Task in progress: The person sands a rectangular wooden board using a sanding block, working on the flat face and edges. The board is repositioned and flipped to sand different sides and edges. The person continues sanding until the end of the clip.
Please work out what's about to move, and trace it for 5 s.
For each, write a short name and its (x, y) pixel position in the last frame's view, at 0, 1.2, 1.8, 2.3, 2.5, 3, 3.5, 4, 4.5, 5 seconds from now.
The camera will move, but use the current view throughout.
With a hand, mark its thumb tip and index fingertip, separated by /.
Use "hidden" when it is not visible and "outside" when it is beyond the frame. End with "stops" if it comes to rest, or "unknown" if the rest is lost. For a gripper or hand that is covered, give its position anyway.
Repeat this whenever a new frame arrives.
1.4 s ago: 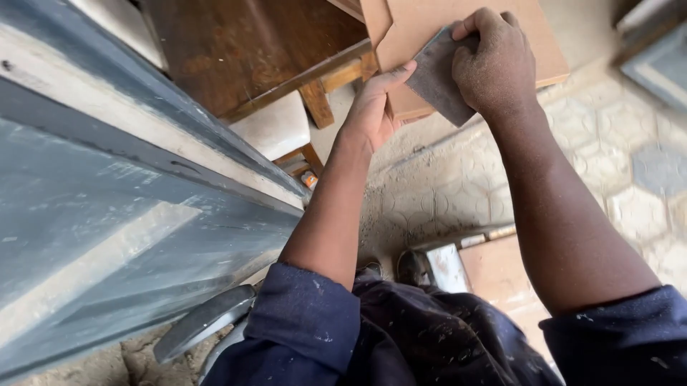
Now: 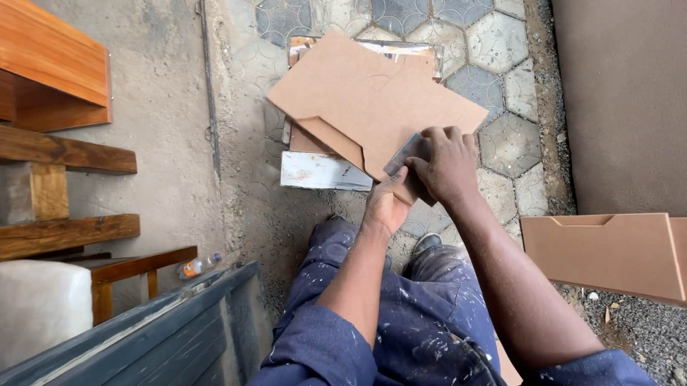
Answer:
notched brown MDF board: (376, 107) (370, 89) (381, 76) (386, 85) (384, 90) (391, 89) (380, 103) stops
folded dark sandpaper: (413, 166) (419, 152) (432, 124) (441, 118) (446, 108) (491, 114) (491, 108) (494, 75) (486, 107) (488, 117)
left hand: (412, 158)/(409, 146) (422, 127)/(429, 126) (407, 128)/(376, 119) (423, 127)/(402, 123) (429, 114)/(424, 110) (495, 85)/(486, 70) (479, 57)/(458, 68) (472, 64)/(457, 79) (470, 62)/(457, 78) (469, 71)/(458, 83)
right hand: (410, 161)/(424, 133) (412, 171)/(414, 135) (408, 138)/(412, 106) (419, 133)/(422, 101) (426, 125)/(425, 97) (500, 113)/(507, 98) (491, 96)/(495, 83) (484, 89)/(490, 80) (496, 78)/(479, 80) (502, 103)/(487, 90)

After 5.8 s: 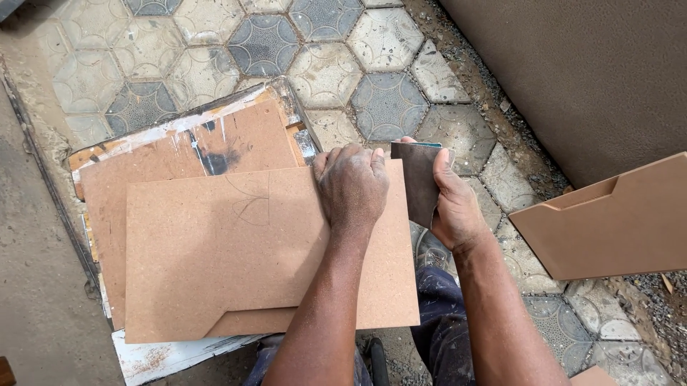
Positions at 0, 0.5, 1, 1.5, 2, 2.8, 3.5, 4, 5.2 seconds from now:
notched brown MDF board: (269, 249) (270, 246) (270, 246) (261, 253) (253, 252) (252, 248) (260, 248) stops
folded dark sandpaper: (419, 180) (427, 221) (425, 216) (415, 236) (404, 206) (418, 191) (404, 164) (395, 179) (399, 175)
left hand: (377, 152)/(372, 163) (377, 145)/(372, 157) (374, 140)/(365, 158) (359, 144)/(353, 159) (350, 136)/(343, 162) (355, 126)/(350, 152) (354, 130)/(351, 156) (358, 128)/(352, 153) (350, 119)/(351, 152)
right hand: (440, 149)/(403, 139) (426, 206)/(409, 171) (418, 199)/(405, 186) (413, 217)/(404, 216) (386, 197)/(377, 190) (419, 166)/(401, 163) (378, 140)/(365, 159) (376, 183)/(389, 138) (383, 182)/(386, 143)

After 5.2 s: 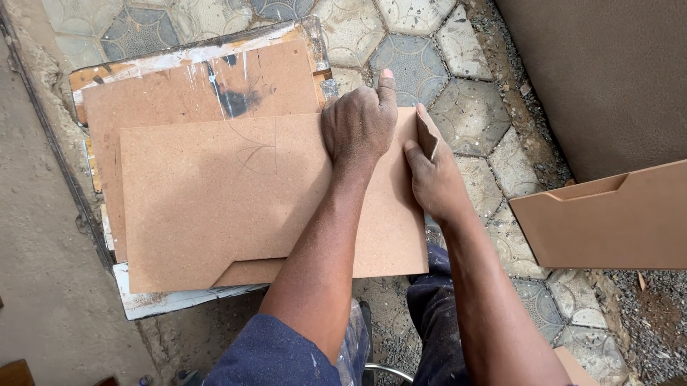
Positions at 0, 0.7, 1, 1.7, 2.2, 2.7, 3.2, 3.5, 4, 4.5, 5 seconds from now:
folded dark sandpaper: (427, 139) (441, 193) (440, 148) (444, 188) (441, 179) (441, 183) (442, 187) (433, 178) (434, 182) (434, 149) (435, 138)
left hand: (385, 72)/(376, 110) (379, 71)/(372, 110) (380, 71)/(374, 107) (418, 136)/(397, 90) (399, 96)/(389, 102) (387, 87)/(373, 117) (393, 95)/(377, 122) (390, 98)/(375, 121) (395, 95)/(381, 121) stops
right hand: (409, 144)/(418, 104) (423, 196)/(421, 160) (440, 118)/(417, 131) (465, 163)/(439, 147) (453, 156)/(434, 147) (436, 166)/(431, 144) (428, 173)/(430, 164) (427, 157)/(434, 141) (428, 155)/(436, 163) (429, 125)/(436, 128) (431, 111)/(437, 116)

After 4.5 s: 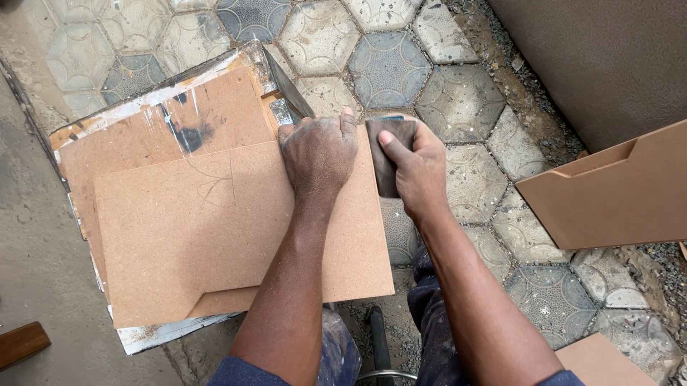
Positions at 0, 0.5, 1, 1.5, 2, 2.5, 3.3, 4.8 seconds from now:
notched brown MDF board: (243, 227) (241, 228) (239, 226) (238, 228) (236, 229) (231, 227) (236, 226) (209, 217)
folded dark sandpaper: (391, 154) (388, 143) (388, 152) (389, 155) (381, 122) (375, 156) (361, 147) (368, 221)
left hand: (345, 107)/(341, 134) (342, 107)/(340, 131) (340, 105)/(339, 132) (341, 105)/(340, 131) (332, 103)/(340, 129) (306, 103)/(327, 125) (317, 157)/(272, 134) (334, 192)/(274, 157)
right hand: (380, 131)/(389, 132) (379, 117)/(387, 121) (382, 126)/(390, 130) (378, 125)/(388, 130) (365, 119)/(379, 103) (352, 162)/(368, 107) (338, 169)/(327, 117) (357, 209)/(352, 193)

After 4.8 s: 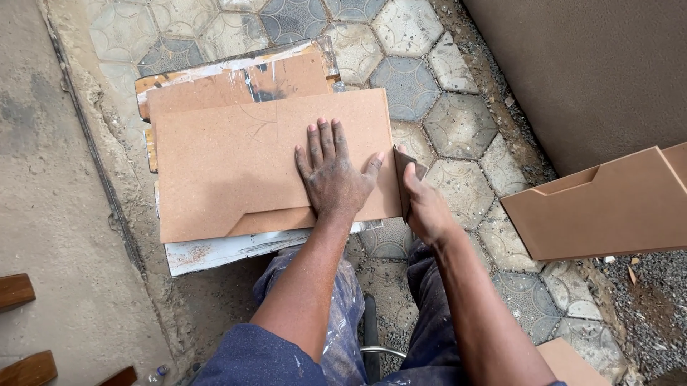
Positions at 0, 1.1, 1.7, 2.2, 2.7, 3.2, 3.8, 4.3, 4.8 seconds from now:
folded dark sandpaper: (407, 180) (411, 184) (404, 166) (392, 169) (407, 183) (409, 185) (409, 192) (422, 198) (417, 201)
left hand: (381, 156)/(336, 124) (384, 156)/(339, 123) (384, 157)/(338, 123) (377, 157)/(340, 125) (381, 154)/(338, 124) (381, 152)/(340, 123) (381, 153)/(340, 124) (385, 172)/(355, 142) (390, 160)/(359, 132)
right hand: (404, 164)/(392, 161) (412, 150)/(388, 155) (386, 140)/(370, 152) (375, 158)/(403, 143) (411, 145)/(398, 143) (408, 149)/(398, 144) (405, 157)/(387, 158) (442, 162)/(409, 162) (424, 166)/(405, 173)

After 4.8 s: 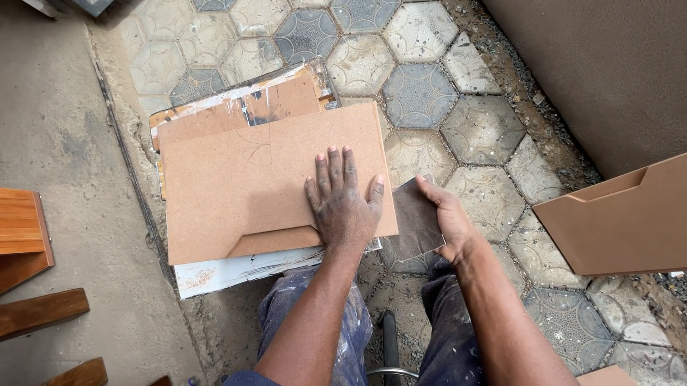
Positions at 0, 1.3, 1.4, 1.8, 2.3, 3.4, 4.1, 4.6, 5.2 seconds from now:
folded dark sandpaper: (414, 219) (409, 239) (408, 232) (405, 245) (418, 246) (413, 256) (408, 226) (408, 224) (408, 213)
left hand: (380, 178)/(347, 151) (385, 182)/(345, 152) (385, 181)/(345, 151) (386, 183)/(346, 152) (393, 185)/(345, 151) (388, 192)/(348, 148) (388, 164)/(347, 141) (384, 164)/(346, 142) (379, 164)/(345, 140)
right hand: (418, 182)/(402, 189) (403, 241)/(395, 217) (397, 228)/(389, 205) (405, 226)/(399, 207) (404, 225)/(408, 231) (404, 238)/(410, 249) (399, 206)/(407, 222) (398, 204)/(404, 220) (398, 191)/(404, 204)

